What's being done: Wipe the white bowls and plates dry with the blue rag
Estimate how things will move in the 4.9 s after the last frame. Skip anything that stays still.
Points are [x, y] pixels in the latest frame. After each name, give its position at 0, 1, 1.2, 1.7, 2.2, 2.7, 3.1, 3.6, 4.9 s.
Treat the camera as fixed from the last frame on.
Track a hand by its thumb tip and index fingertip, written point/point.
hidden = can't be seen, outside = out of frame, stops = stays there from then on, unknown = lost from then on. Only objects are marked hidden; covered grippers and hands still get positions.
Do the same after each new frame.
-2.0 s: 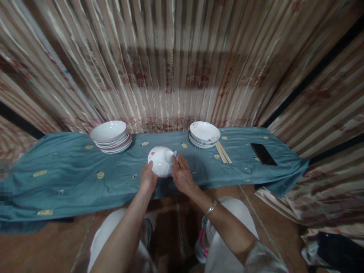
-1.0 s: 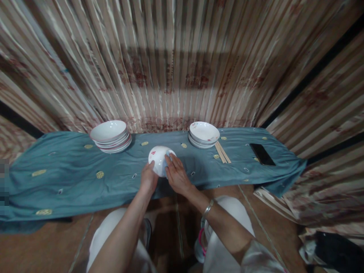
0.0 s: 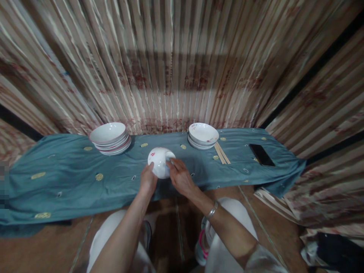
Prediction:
white bowl with red flowers: [161, 163] [167, 164] [168, 163] [165, 160] [168, 160] [170, 157] [168, 155] [165, 153] [180, 154]
blue rag: [168, 160] [167, 156] [170, 153] [178, 155] [180, 152] [182, 154] [179, 155] [174, 163] [182, 159]
left hand: [155, 161]/[156, 159] [162, 160]/[164, 160] [161, 161]/[164, 161] [155, 157]/[158, 159] [157, 157]/[162, 155] [158, 157]/[162, 153] [155, 156]/[159, 151] [151, 155]/[155, 150] [173, 160]/[174, 160]
right hand: [171, 170]/[164, 162] [166, 150]/[165, 142] [171, 146]/[168, 141] [178, 149]/[173, 147] [183, 149]/[179, 146] [186, 150]/[183, 145] [182, 154]/[184, 146] [177, 160]/[181, 153] [182, 159]/[179, 160]

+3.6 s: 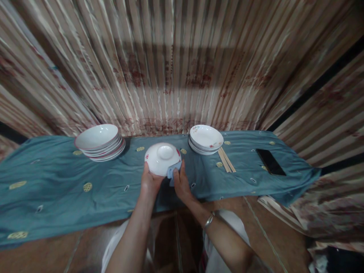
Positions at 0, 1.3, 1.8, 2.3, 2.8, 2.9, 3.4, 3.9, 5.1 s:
white bowl with red flowers: [163, 159] [180, 162] [175, 167] [177, 171] [180, 172] [180, 172] [178, 174] [180, 170] [178, 171]
blue rag: [173, 171] [182, 169] [170, 184] [185, 171] [184, 164] [182, 161] [170, 160] [170, 175] [180, 166]
left hand: [147, 162]/[152, 156] [171, 169]/[173, 169] [167, 169]/[169, 166] [172, 173]/[168, 165] [176, 175]/[168, 165] [176, 175]/[168, 165] [175, 174]/[167, 165] [175, 174]/[170, 166] [173, 171]/[168, 165]
right hand: [176, 168]/[181, 160] [182, 169]/[179, 170] [170, 186]/[167, 185] [191, 172]/[187, 174] [187, 159]/[186, 155] [186, 157]/[185, 153] [174, 160]/[170, 156] [173, 177]/[169, 176] [184, 166]/[179, 164]

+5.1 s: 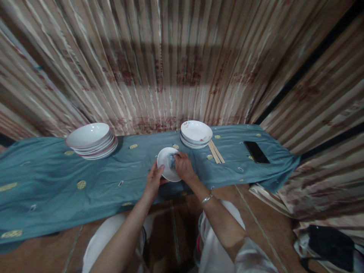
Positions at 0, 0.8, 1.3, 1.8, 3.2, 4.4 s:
white bowl with red flowers: [169, 165] [172, 162] [189, 165] [203, 164] [207, 163] [210, 164]
blue rag: [172, 161] [170, 176] [207, 166] [219, 169] [221, 165] [217, 153]
left hand: [164, 165]/[160, 160] [165, 164]/[164, 161] [181, 164]/[181, 160] [193, 162]/[193, 161] [199, 165]/[198, 160] [191, 167]/[188, 163]
right hand: [175, 160]/[171, 159] [171, 175]/[172, 178] [209, 159]/[205, 157] [218, 160]/[216, 166] [221, 157]/[216, 159] [221, 145]/[216, 144]

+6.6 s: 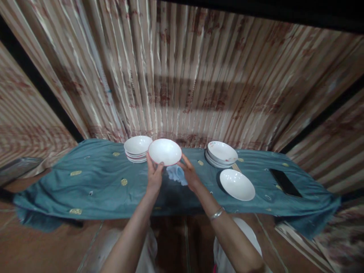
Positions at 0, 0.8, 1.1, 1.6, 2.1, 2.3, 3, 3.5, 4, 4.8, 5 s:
blue rag: [176, 174] [191, 181] [189, 179] [190, 178] [185, 171] [187, 165] [199, 171] [196, 184] [191, 188] [193, 175] [196, 176]
white bowl with pink rim: [165, 152] [188, 178] [189, 178] [192, 176] stops
right hand: [176, 162]/[178, 152] [198, 171]/[195, 167] [197, 174]/[193, 168] [192, 187]/[185, 186] [188, 179]/[181, 171] [188, 175]/[184, 165] [199, 180]/[195, 172] [200, 189]/[196, 190] [194, 188]/[186, 188] [194, 184]/[188, 174] [197, 183]/[191, 177]

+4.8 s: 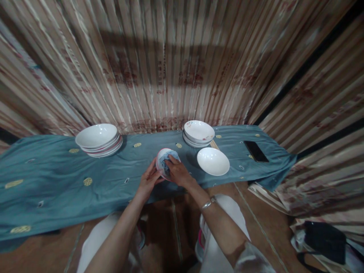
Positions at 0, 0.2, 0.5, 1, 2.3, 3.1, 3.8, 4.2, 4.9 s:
blue rag: [169, 161] [172, 162] [173, 168] [169, 178] [165, 152] [174, 162] [162, 155] [157, 165] [171, 185]
right hand: [170, 170]/[164, 161] [174, 168]/[168, 164] [176, 171]/[172, 170] [174, 179]/[168, 181] [169, 155]/[165, 149] [180, 161]/[181, 163] [166, 157]/[160, 152] [161, 167]/[156, 165] [175, 183]/[169, 182]

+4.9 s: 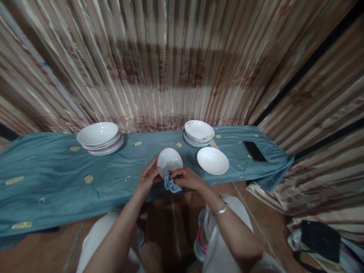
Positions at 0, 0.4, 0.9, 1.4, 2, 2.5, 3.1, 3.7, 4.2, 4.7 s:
blue rag: [171, 183] [175, 170] [169, 162] [164, 165] [169, 170] [169, 163] [162, 165] [171, 172] [178, 166] [181, 162]
white bowl with pink rim: [169, 163] [169, 165] [168, 165] [170, 163] [169, 164] [169, 165] [170, 163] [167, 165] [161, 164] [160, 163]
left hand: [162, 167]/[158, 158] [162, 168]/[158, 158] [162, 168]/[158, 158] [162, 168]/[157, 159] [162, 169]/[157, 159] [162, 168]/[158, 159] [161, 168]/[158, 159] [155, 167]/[154, 160] [150, 169]/[149, 163] [166, 179]/[167, 174]
right hand: [175, 182]/[169, 181] [181, 175]/[175, 175] [174, 165]/[168, 161] [165, 172]/[159, 169] [172, 176]/[169, 178] [170, 170]/[166, 166] [163, 176]/[159, 173] [174, 176]/[175, 176] [180, 163]/[178, 162] [183, 160]/[182, 160]

